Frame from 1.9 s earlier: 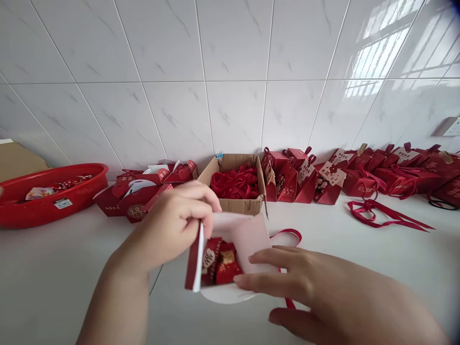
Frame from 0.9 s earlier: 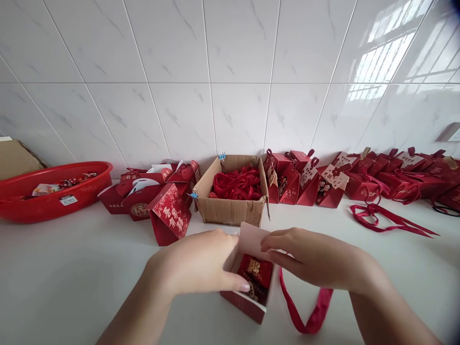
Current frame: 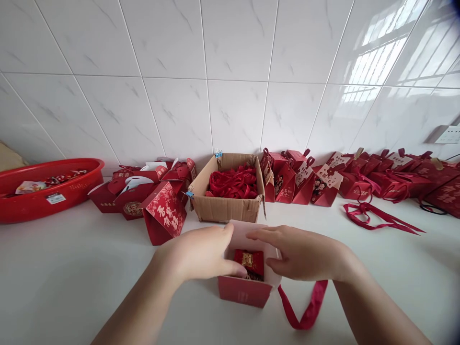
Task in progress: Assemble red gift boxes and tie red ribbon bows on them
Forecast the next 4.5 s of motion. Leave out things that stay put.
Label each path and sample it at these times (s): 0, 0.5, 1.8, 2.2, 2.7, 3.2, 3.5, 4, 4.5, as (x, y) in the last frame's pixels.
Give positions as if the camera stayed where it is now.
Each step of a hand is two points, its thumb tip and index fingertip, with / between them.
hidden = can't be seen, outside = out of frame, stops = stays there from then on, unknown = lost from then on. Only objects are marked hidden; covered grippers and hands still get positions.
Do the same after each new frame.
red gift box with white interior: (248, 268) (252, 265) (253, 286) (244, 248) (245, 245) (249, 244) (249, 257) stops
right hand: (276, 260)/(249, 244) (283, 273)/(264, 248) (276, 338)/(251, 223) (263, 286)/(249, 204) (260, 277)/(250, 200) (263, 280)/(258, 204) (266, 296)/(255, 213) (264, 303)/(248, 226) (269, 290)/(253, 218)

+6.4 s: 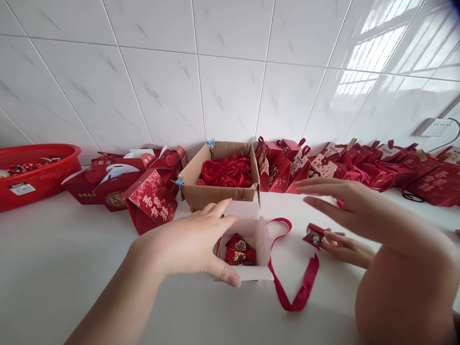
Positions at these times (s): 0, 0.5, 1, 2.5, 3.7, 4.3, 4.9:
red gift box with white interior: (243, 247) (249, 245) (246, 246) (237, 252) (252, 247) (243, 245) (243, 248)
red satin ribbon: (290, 307) (290, 307) (290, 307) (290, 307) (282, 301) stops
small dark red candy packet: (313, 236) (313, 239) (292, 199) hidden hidden hidden hidden
left hand: (244, 286)/(234, 218) (243, 281)/(234, 216) (245, 286)/(236, 218) (228, 234)/(231, 215) (242, 258)/(248, 231) (231, 250)/(234, 222) (248, 228)/(242, 224)
right hand: (302, 205)/(291, 196) (303, 231)/(302, 227) (297, 191)/(293, 186) (250, 251)/(248, 231) (270, 228)/(268, 221) (267, 220)/(268, 217) (269, 217)/(265, 217)

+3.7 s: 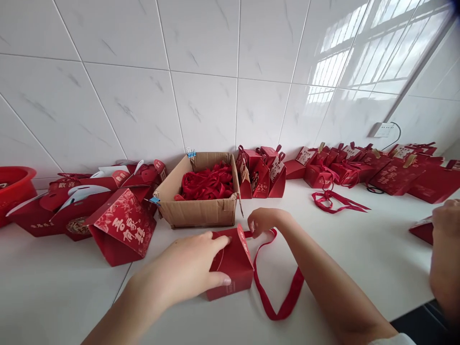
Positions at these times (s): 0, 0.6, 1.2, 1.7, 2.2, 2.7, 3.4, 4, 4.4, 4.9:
red gift box with white interior: (230, 263) (221, 263) (219, 266) (218, 266) (219, 266) (218, 266) (217, 267) stops
red satin ribbon: (272, 312) (272, 313) (268, 313) (268, 314) (269, 314) (268, 313) (267, 314) (265, 314) (264, 309) (257, 295)
left hand: (224, 275)/(230, 245) (211, 269)/(216, 237) (228, 242)/(223, 239) (224, 246)/(225, 233) (224, 245)/(224, 235) (224, 246)/(225, 234) (223, 242)/(225, 239) (221, 231)/(213, 246) (206, 220)/(200, 232) (203, 220)/(209, 231)
right hand: (255, 237)/(253, 230) (251, 229)/(253, 226) (249, 228)/(246, 228) (250, 231)/(246, 233) (249, 229)/(244, 229) (249, 232)/(247, 232) (242, 235)/(238, 235) (234, 236)/(233, 226) (231, 261)/(223, 234) (242, 226)/(216, 220)

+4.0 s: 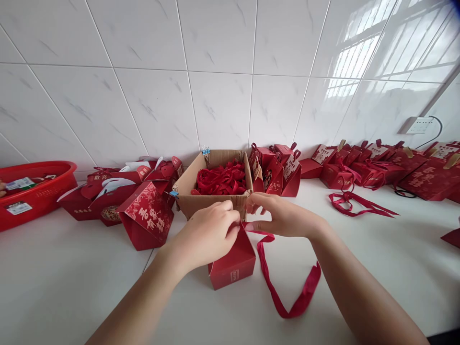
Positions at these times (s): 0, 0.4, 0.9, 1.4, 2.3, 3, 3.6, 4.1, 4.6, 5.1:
red satin ribbon: (278, 307) (277, 302) (272, 286) (269, 279) (264, 273) (266, 274) (264, 274) (244, 230) (228, 229) (225, 229)
left hand: (235, 224)/(228, 238) (222, 212)/(216, 223) (221, 211)/(227, 221) (219, 210)/(210, 215) (218, 232)/(197, 244) (215, 230)/(210, 233) (210, 230)/(203, 234) (155, 173)/(155, 185) (117, 157)/(118, 159) (67, 151)/(57, 150)
right hand: (248, 230)/(246, 221) (245, 253)/(237, 228) (259, 219)/(232, 212) (249, 223)/(260, 240) (227, 226)/(228, 237) (232, 235)/(242, 244) (229, 228)/(233, 242) (255, 215)/(256, 218) (267, 246)/(271, 247) (278, 231)/(301, 237)

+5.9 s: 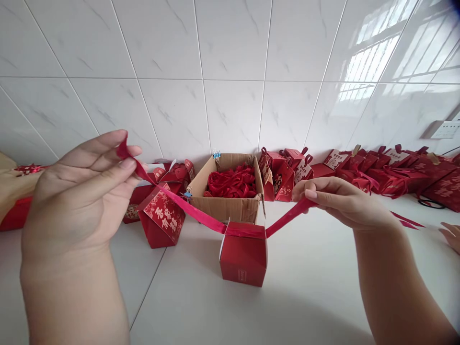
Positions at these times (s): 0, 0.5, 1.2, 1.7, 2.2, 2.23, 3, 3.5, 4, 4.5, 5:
red gift box with white interior: (244, 255) (244, 261) (235, 267) (235, 267) (232, 271) (233, 271) (236, 275) stops
red satin ribbon: (242, 231) (242, 240) (222, 246) (224, 246) (216, 255) (216, 255) (228, 207) (231, 211) (237, 201) (234, 201) (230, 210)
left hand: (135, 167)/(119, 133) (136, 162)/(104, 125) (122, 164)/(91, 153) (147, 175)/(124, 133) (171, 176)/(168, 150) (177, 177)/(183, 158) (239, 219)/(233, 240) (238, 224)/(229, 243) (241, 217)/(233, 240) (238, 201)/(237, 216) (233, 195)/(236, 205)
right hand: (305, 193)/(310, 211) (297, 186)/(300, 209) (290, 201)/(271, 197) (284, 192)/(278, 174) (277, 192)/(279, 152) (275, 192)/(278, 152) (250, 214)/(245, 201) (251, 221)/(247, 216) (257, 200)/(256, 209) (241, 210)/(245, 225) (226, 230)/(233, 243)

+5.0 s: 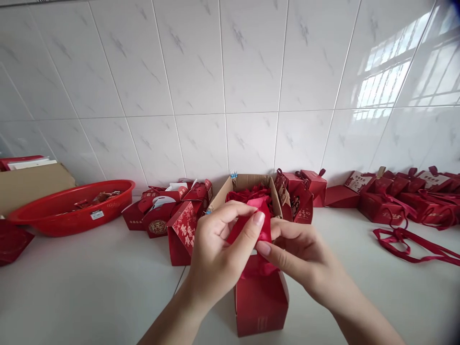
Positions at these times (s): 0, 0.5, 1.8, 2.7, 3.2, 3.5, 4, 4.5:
red gift box with white interior: (261, 298) (255, 299) (254, 297) (250, 296) (257, 291) (258, 289) (260, 287) (262, 280)
red satin ribbon: (260, 230) (251, 240) (240, 226) (251, 217) (244, 213) (255, 267) (258, 265) (261, 261)
left hand: (263, 216)/(265, 226) (247, 211)/(243, 239) (217, 189)/(219, 200) (242, 210)/(253, 202) (241, 206)/(250, 195) (234, 203)/(244, 186) (230, 199)/(230, 177) (230, 195)/(226, 183)
right hand: (259, 248)/(263, 262) (253, 254)/(265, 274) (264, 259)/(270, 263) (259, 225)/(259, 223) (260, 223)/(262, 228) (280, 210)/(284, 211) (312, 191)/(318, 190) (323, 185)/(329, 184)

